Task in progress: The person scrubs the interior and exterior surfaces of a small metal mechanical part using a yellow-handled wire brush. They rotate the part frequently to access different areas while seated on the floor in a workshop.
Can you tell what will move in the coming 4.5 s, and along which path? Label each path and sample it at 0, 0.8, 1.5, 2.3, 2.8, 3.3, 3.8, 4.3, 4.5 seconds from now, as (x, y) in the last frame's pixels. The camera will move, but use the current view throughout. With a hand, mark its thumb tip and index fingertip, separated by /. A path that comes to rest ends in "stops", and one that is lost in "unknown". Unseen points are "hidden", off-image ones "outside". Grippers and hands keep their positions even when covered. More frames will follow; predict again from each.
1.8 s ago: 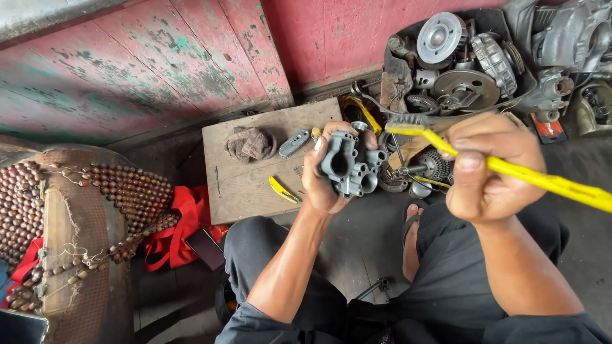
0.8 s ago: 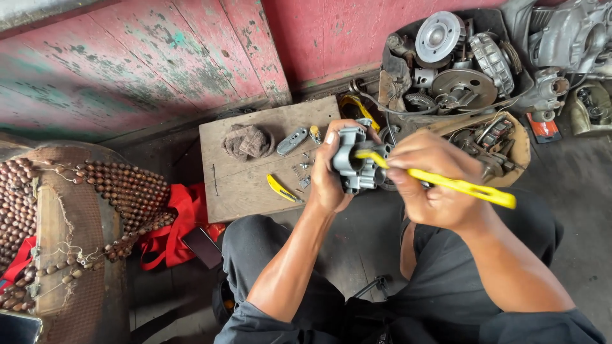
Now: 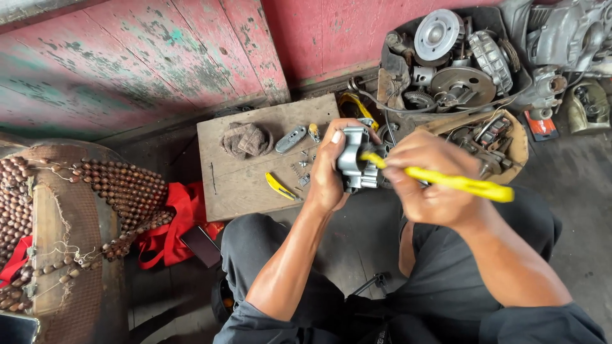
grey metal carburetor body: (358, 159) (352, 157) (351, 162) (345, 158) (349, 159) (360, 165) (360, 176) (354, 173) (351, 176)
yellow-handled wire brush: (432, 177) (422, 186) (519, 130) (488, 135) (477, 145) (493, 154) (492, 174) (477, 190) (473, 196)
left hand: (339, 135)/(366, 130) (334, 141)/(355, 127) (318, 132)/(353, 132) (308, 126)/(355, 120) (313, 137)/(361, 122) (330, 132)/(386, 141) (328, 140)/(387, 151) (329, 133)/(385, 140) (322, 139)/(379, 141)
right hand: (389, 161)/(388, 164) (377, 171)/(376, 170) (504, 116)/(510, 106) (469, 122)/(479, 110) (453, 132)/(467, 122) (453, 145)/(472, 138) (456, 164)/(483, 154) (452, 179)/(473, 173) (446, 182)/(474, 183)

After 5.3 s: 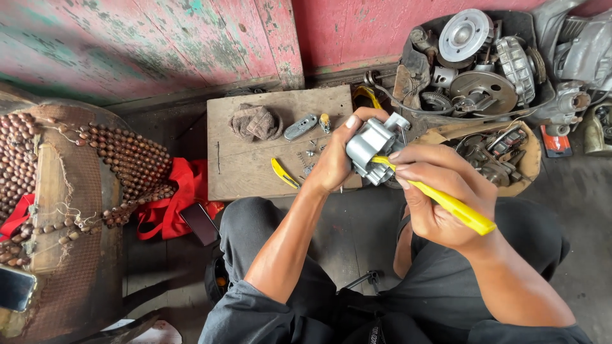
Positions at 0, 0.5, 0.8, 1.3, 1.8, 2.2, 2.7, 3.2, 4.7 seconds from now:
grey metal carburetor body: (375, 148) (370, 136) (350, 127) (330, 127) (331, 139) (317, 146) (299, 135) (292, 133) (334, 137)
yellow-handled wire brush: (427, 190) (392, 198) (385, 179) (382, 169) (365, 177) (341, 178) (347, 170) (351, 174) (365, 170)
left hand: (355, 116)/(388, 122) (340, 108)/(376, 109) (319, 102)/(352, 99) (303, 109)/(321, 107) (312, 121)/(326, 118) (293, 126)/(317, 124) (267, 117)/(294, 110) (259, 114)/(287, 113) (307, 112)/(331, 115)
right hand: (406, 178)/(403, 171) (383, 191)/(379, 180) (371, 175)/(363, 166) (392, 182)/(371, 159) (360, 178)/(340, 157) (342, 187)/(321, 175) (355, 179)/(333, 160) (362, 190)/(360, 169) (352, 173)/(357, 162)

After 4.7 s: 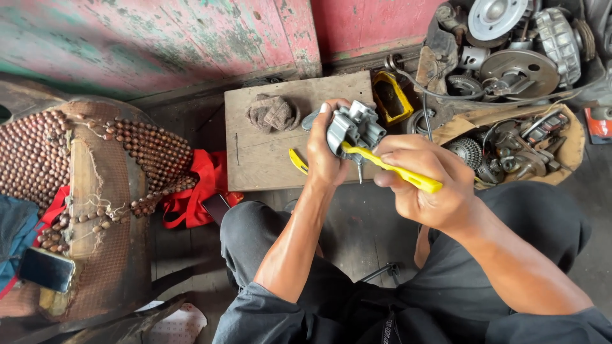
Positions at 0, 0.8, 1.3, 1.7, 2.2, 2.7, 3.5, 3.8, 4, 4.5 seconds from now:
grey metal carburetor body: (354, 129) (349, 131) (344, 131) (344, 128) (340, 130) (344, 131) (340, 138) (347, 137) (354, 134) (360, 132)
yellow-handled wire brush: (387, 165) (372, 163) (370, 166) (374, 169) (371, 168) (373, 173) (362, 165) (392, 187) (398, 171) (401, 164)
left hand: (326, 103)/(351, 105) (327, 105)/(350, 106) (321, 106)/(347, 103) (317, 105)/(341, 102) (312, 105)/(338, 102) (316, 107)/(341, 105) (307, 111)/(337, 104) (305, 112)/(340, 106) (311, 109)/(349, 102) (320, 108)/(351, 98)
right hand: (373, 169)/(378, 157) (353, 168)/(360, 153) (350, 171)/(355, 153) (356, 175)/(363, 156) (352, 173)/(358, 156) (354, 181)/(363, 162) (338, 161)/(343, 158) (379, 174)/(371, 173) (393, 152)/(381, 159) (397, 145)/(389, 156)

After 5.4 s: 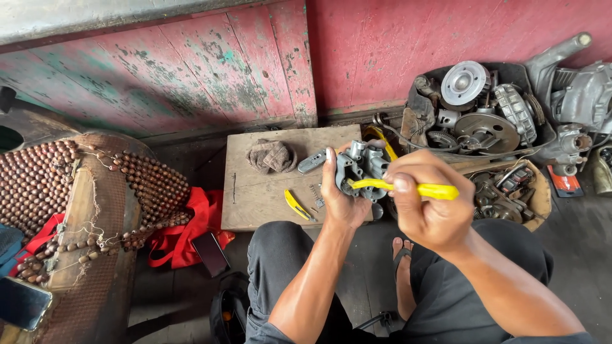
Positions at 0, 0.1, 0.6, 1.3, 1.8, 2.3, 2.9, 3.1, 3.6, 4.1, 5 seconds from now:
grey metal carburetor body: (361, 170) (360, 170) (356, 167) (347, 166) (347, 166) (346, 167) (346, 166) (347, 166) (346, 169) (350, 169) (344, 168)
yellow-handled wire brush: (400, 187) (395, 181) (395, 176) (383, 182) (382, 202) (379, 200) (377, 200) (382, 204) (381, 199) (386, 198) (386, 187)
left hand: (330, 148)/(360, 144) (330, 150)/(359, 145) (327, 143)/(356, 139) (316, 146)/(345, 140) (315, 148)/(347, 138) (316, 147)/(347, 140) (316, 146)/(347, 140) (316, 146)/(348, 140) (317, 146)/(350, 141) (322, 147)/(354, 143) (314, 148)/(346, 141)
right hand: (400, 170)/(388, 181) (391, 165)/(381, 179) (389, 163)/(381, 173) (357, 181)/(364, 177) (358, 198)/(365, 193) (355, 196)/(364, 190) (353, 199)/(359, 193) (359, 202)/(364, 196) (357, 198)/(356, 195) (362, 197)/(357, 193) (375, 182)/(366, 181)

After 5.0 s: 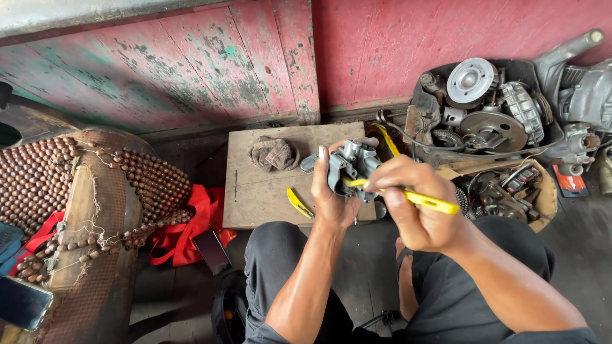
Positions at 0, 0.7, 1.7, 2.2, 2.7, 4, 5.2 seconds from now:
yellow-handled wire brush: (400, 193) (397, 194) (394, 203) (393, 208) (399, 206) (392, 210) (486, 167)
right hand: (388, 188)/(378, 186) (388, 183)/(376, 183) (385, 195)/(371, 186) (381, 208)/(367, 192) (392, 205)/(381, 196) (378, 210)/(371, 197) (513, 161)/(496, 155)

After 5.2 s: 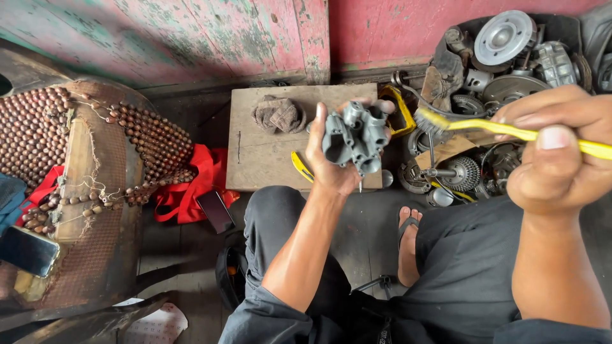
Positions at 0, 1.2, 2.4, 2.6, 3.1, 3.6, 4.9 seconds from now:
grey metal carburetor body: (354, 136) (362, 128) (383, 138) (379, 135) (381, 145) (379, 144) (376, 153)
yellow-handled wire brush: (521, 134) (467, 135) (438, 148) (515, 126) (424, 143) (431, 139) (436, 146)
left hand: (322, 105)/(367, 104) (322, 107)/(366, 97) (352, 116)/(376, 100) (347, 114)/(367, 101) (358, 116)/(380, 114) (351, 116)/(374, 112) (345, 119)/(375, 118)
right hand: (557, 127)/(535, 121) (464, 141)/(493, 123) (420, 139)/(432, 142) (484, 115)/(547, 127) (392, 138)/(400, 136) (401, 136)/(416, 133) (401, 144)/(423, 141)

